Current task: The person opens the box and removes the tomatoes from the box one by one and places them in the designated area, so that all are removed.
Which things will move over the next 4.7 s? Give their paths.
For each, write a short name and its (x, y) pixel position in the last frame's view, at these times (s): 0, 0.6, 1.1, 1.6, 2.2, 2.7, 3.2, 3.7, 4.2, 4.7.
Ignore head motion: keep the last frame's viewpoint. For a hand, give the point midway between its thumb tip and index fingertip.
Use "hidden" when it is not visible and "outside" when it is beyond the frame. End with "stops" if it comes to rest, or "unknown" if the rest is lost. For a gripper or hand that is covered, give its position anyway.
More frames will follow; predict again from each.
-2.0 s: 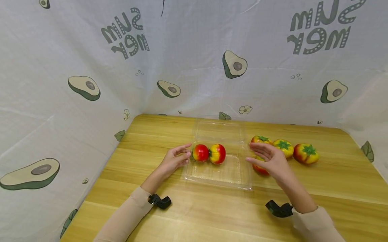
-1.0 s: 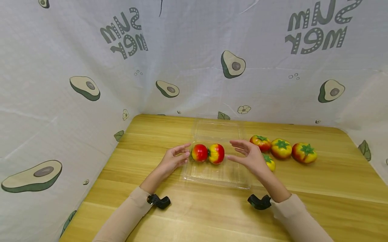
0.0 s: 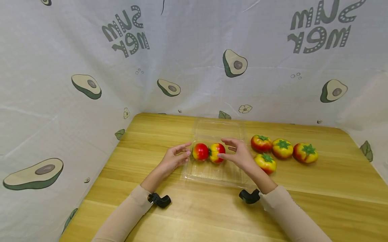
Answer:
red and yellow tomato: (217, 153) (217, 153) (217, 153) (218, 154) (219, 154) (218, 155) (219, 153) (222, 152) (227, 152) (232, 151)
right hand: (227, 148) (225, 148) (225, 151) (225, 152) (226, 153) (226, 154) (228, 152) (231, 151) (236, 151) (242, 150)

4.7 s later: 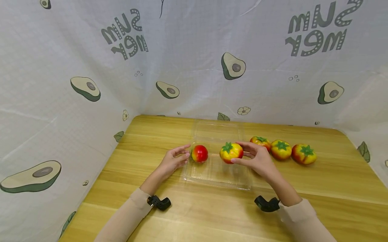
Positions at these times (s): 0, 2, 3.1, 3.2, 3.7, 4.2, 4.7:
red and yellow tomato: (231, 153) (266, 149) (280, 152) (282, 154) (287, 158) (290, 161) (291, 164)
right hand: (241, 152) (281, 149) (296, 154) (298, 155) (304, 159) (306, 163) (307, 166)

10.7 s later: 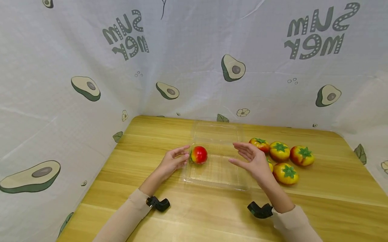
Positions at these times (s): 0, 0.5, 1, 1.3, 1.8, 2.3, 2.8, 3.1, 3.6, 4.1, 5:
right hand: (239, 152) (224, 152) (214, 152) (209, 153) (205, 154) (205, 156) (205, 157) (206, 156) (206, 156) (207, 155) (213, 155)

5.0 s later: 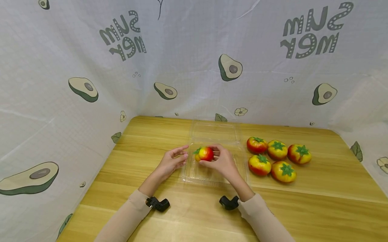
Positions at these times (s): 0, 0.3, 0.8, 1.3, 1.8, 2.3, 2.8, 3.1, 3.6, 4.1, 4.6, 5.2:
red and yellow tomato: (204, 155) (205, 155) (209, 155) (216, 156) (223, 156) (233, 155) (242, 155) (251, 154) (263, 153) (274, 151) (285, 152) (296, 154)
right hand: (211, 154) (213, 155) (217, 156) (225, 157) (233, 156) (243, 156) (254, 156) (263, 155) (277, 155) (287, 154) (300, 155) (311, 157)

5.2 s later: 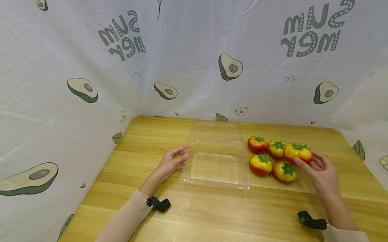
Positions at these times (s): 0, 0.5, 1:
red and yellow tomato: (298, 154) (305, 157) (309, 163)
right hand: (313, 157) (321, 161) (324, 166)

